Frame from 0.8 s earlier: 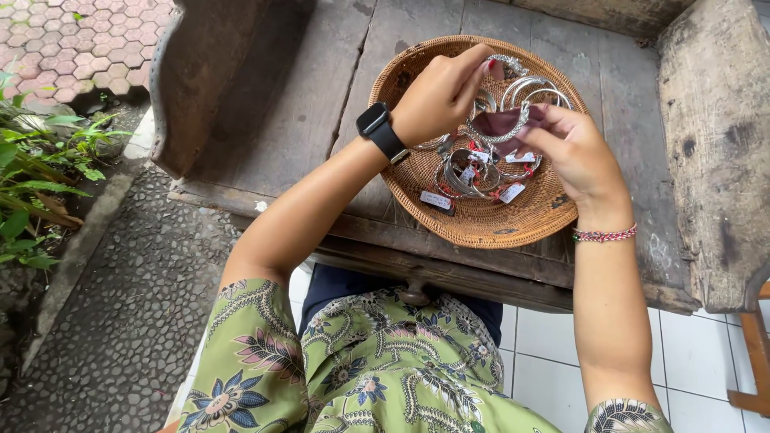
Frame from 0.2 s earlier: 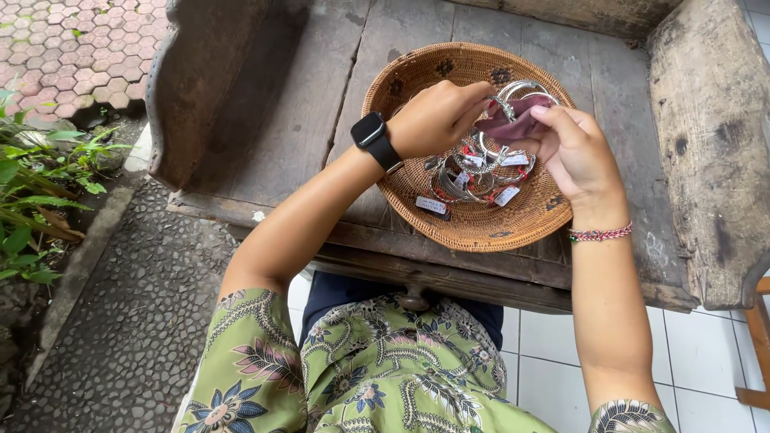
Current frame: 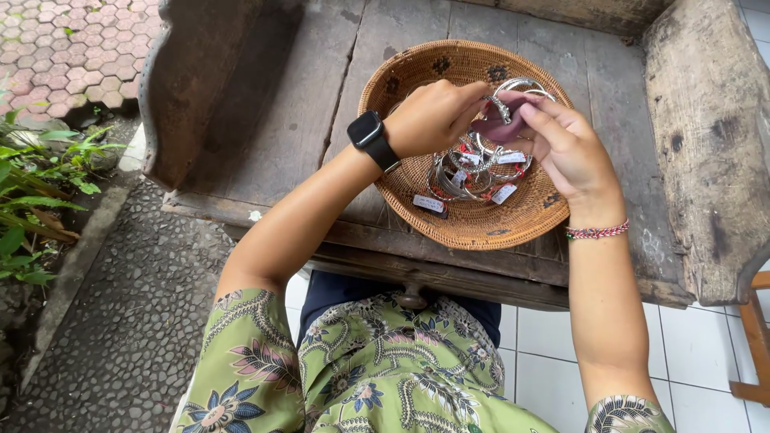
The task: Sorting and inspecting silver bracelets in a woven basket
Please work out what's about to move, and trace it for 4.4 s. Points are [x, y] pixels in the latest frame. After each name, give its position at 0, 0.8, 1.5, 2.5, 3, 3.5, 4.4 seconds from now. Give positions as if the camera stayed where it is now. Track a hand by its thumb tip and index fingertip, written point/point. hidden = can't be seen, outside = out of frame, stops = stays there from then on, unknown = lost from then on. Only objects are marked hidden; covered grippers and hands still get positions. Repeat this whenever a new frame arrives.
ornate silver bracelet: [494, 108] [488, 127] [485, 134] [487, 138] [489, 134] stops
maroon polishing cloth: [508, 121] [500, 131] [504, 138] [510, 136] stops
left hand: [486, 107]/[479, 106] [488, 115]/[496, 114] [487, 119]/[494, 113] [481, 123]/[483, 116] [481, 119]/[486, 116] [482, 107]/[499, 94] [485, 115]/[502, 100]
right hand: [523, 111]/[502, 97] [497, 119]/[507, 108] [509, 114]/[512, 113] [498, 126]/[504, 119] [498, 123]/[509, 121] [507, 115]/[507, 121] [503, 114]/[499, 125]

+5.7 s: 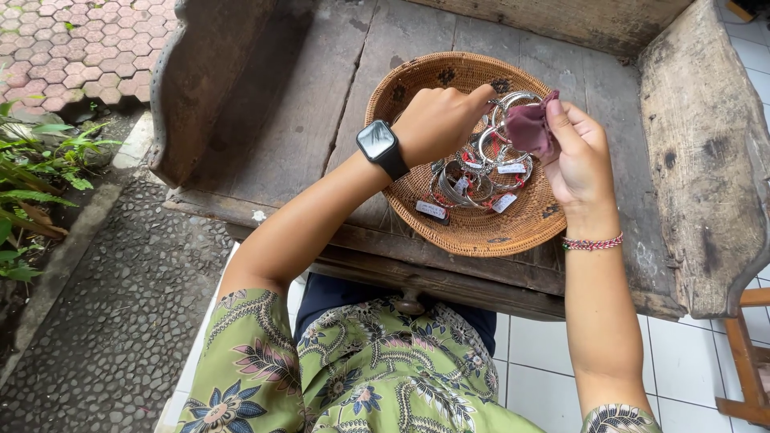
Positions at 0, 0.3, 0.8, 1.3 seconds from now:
ornate silver bracelet: [491, 135] [489, 128] [492, 126] [486, 110]
maroon polishing cloth: [529, 129] [514, 151] [508, 148] [504, 151]
left hand: [485, 108]/[482, 101] [481, 102]/[474, 97] [483, 95]/[477, 92] [475, 85]/[470, 79]
right hand: [550, 105]/[533, 110] [523, 122]/[514, 135] [527, 116]/[515, 123] [515, 133]/[507, 111]

